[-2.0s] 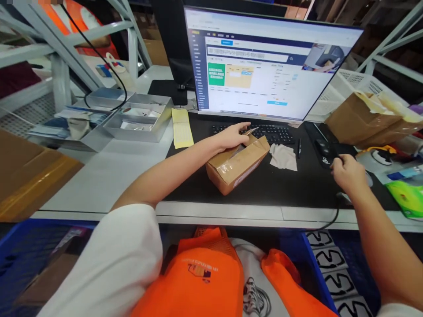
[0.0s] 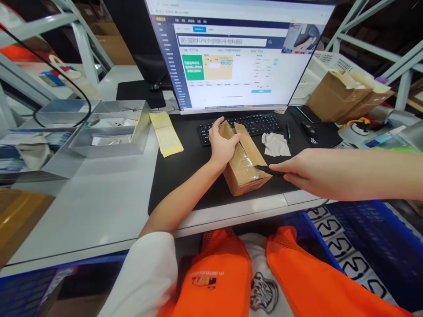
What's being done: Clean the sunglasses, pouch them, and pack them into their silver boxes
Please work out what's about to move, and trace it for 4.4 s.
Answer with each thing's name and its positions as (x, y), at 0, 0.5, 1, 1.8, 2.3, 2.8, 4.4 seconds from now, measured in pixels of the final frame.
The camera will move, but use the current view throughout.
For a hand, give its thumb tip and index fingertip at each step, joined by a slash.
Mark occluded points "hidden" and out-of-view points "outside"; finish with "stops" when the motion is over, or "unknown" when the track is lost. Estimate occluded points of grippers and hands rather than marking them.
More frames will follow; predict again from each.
small brown cardboard box: (243, 161) (245, 161) (243, 160) (241, 160) (236, 167) (251, 169) (227, 161)
black utility knife: (268, 170) (294, 155) (311, 145) (338, 151) stops
silver sunglasses box: hidden hidden (234, 153) (234, 153) (228, 165) (240, 165) hidden
left hand: (236, 137)/(223, 119) (233, 136)/(221, 116) (221, 137)/(219, 115) (232, 147)/(220, 140) (204, 123)/(205, 130) (199, 139)/(212, 142) (191, 153)/(201, 150)

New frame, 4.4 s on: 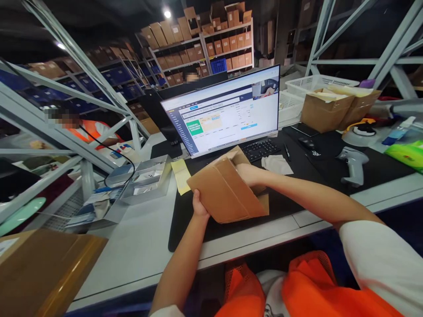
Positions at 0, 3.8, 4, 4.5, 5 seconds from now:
small brown cardboard box: (228, 189) (212, 190) (211, 193) (222, 194) (226, 198)
frosted zip bag with dark packet inside: hidden (270, 158) (270, 158) (269, 158) (267, 170)
left hand: (197, 189)/(207, 183) (186, 189)/(194, 187) (179, 209)/(183, 198) (227, 221)/(196, 228) unknown
right hand: (229, 182)/(235, 184) (280, 155)/(281, 154) (280, 156)/(280, 154) (280, 157)/(281, 156) (273, 166)/(276, 165)

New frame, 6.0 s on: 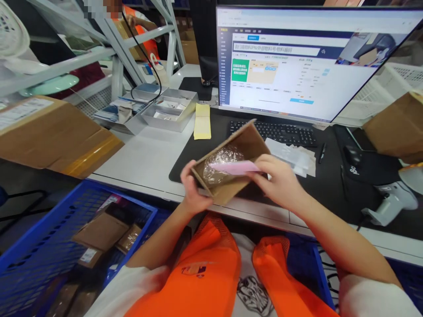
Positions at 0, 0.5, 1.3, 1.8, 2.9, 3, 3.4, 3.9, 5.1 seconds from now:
small brown cardboard box: (230, 164) (155, 135) (157, 132) stops
small pale pink booklet: (235, 167) (310, 150) (313, 154) (321, 142) (310, 146) (304, 148) (302, 149) (304, 154) (300, 147)
small pale pink card: hidden (288, 142) (285, 135) (273, 126) (289, 148) hidden hidden hidden hidden
left hand: (223, 200)/(190, 173) (164, 155)/(108, 131) (276, 134)/(268, 132) (261, 127)/(264, 121) (283, 150)/(284, 151) (281, 144)/(283, 146) (279, 146)/(280, 140) (285, 180)/(296, 146) (274, 130)/(270, 139)
right hand: (250, 172)/(247, 175) (297, 156)/(298, 148) (305, 154)/(308, 137) (322, 147)/(311, 161) (305, 158)/(299, 157) (304, 157)/(295, 161) (302, 156)/(300, 166) (301, 156)/(303, 170) (311, 153)/(303, 165)

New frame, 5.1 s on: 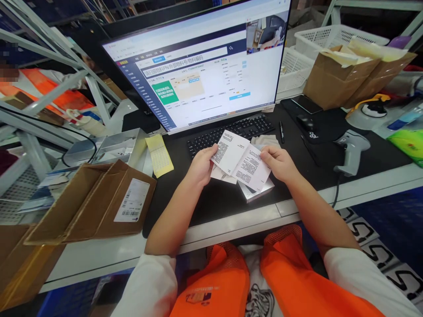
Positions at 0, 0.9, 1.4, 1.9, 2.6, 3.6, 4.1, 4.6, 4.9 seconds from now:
frosted zip bag with dark packet inside: (221, 173) (221, 173) (221, 173) (246, 156) (238, 158) (202, 134) (187, 117) (191, 128) (195, 144)
small pale pink booklet: (241, 159) (253, 155) (249, 149) (203, 166) (204, 184) stops
small pale pink card: hidden hidden (237, 140) (209, 162) (212, 178) stops
left hand: (221, 141)/(223, 151) (250, 172)/(252, 157) (232, 153)/(231, 142) (203, 165)/(206, 151) (222, 148)/(223, 150) (155, 125)/(169, 125) (137, 124)/(151, 113) (140, 124)/(146, 121) (145, 134)/(164, 131)
right hand: (260, 153)/(264, 162) (262, 151)/(258, 150) (261, 150)/(264, 148) (267, 143)/(271, 138) (253, 160)/(252, 142) (260, 147)/(250, 149) (247, 160)/(245, 147) (237, 149)/(240, 151) (223, 126)/(223, 100)

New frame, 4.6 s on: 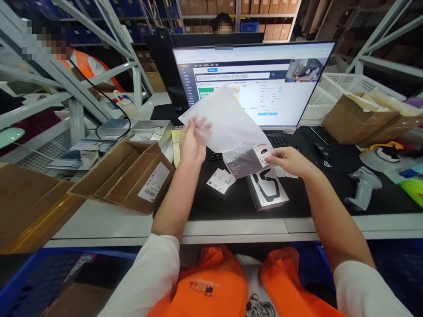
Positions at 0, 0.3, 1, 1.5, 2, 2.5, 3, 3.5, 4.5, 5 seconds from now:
frosted zip bag with dark packet inside: (228, 130) (235, 143) (288, 140) (302, 130) (278, 132) (254, 171) (254, 173) (257, 169) (248, 173) (253, 174)
left hand: (191, 117)/(196, 116) (209, 126)/(215, 127) (258, 155)/(257, 152) (254, 150)/(253, 157) (238, 141)/(233, 149) (250, 163)/(249, 159) (236, 153)/(234, 154) (224, 140)/(222, 133) (233, 138)/(234, 135) (231, 143)/(234, 144)
right hand: (264, 158)/(264, 160) (269, 134)/(272, 115) (335, 112)/(316, 118) (363, 107)/(331, 104) (331, 108)/(318, 117) (244, 162)/(242, 168) (255, 152)/(251, 154) (288, 130)/(283, 133) (269, 149)/(266, 143) (267, 155)/(267, 158)

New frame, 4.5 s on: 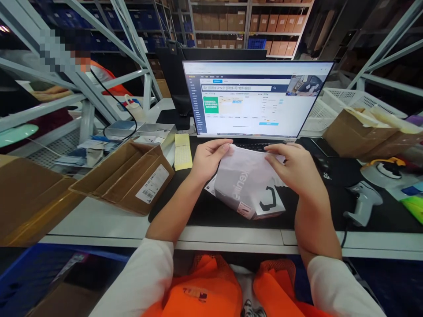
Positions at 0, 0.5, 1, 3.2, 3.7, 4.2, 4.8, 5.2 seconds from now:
frosted zip bag with dark packet inside: (243, 180) (245, 182) (235, 173) (222, 123) (192, 149) (229, 151) (185, 131) (195, 120)
left hand: (232, 146)/(233, 143) (229, 150)/(231, 151) (211, 134)/(211, 135) (226, 74)/(208, 94) (216, 72)/(205, 82) (209, 87)/(203, 102) (194, 89)/(169, 104) (161, 52)/(168, 82)
right hand: (265, 158)/(263, 152) (263, 164)/(263, 167) (273, 175)/(262, 167) (271, 149)/(277, 139) (263, 152)/(264, 144) (259, 158)/(256, 151) (246, 172)/(244, 154) (243, 168)/(234, 152)

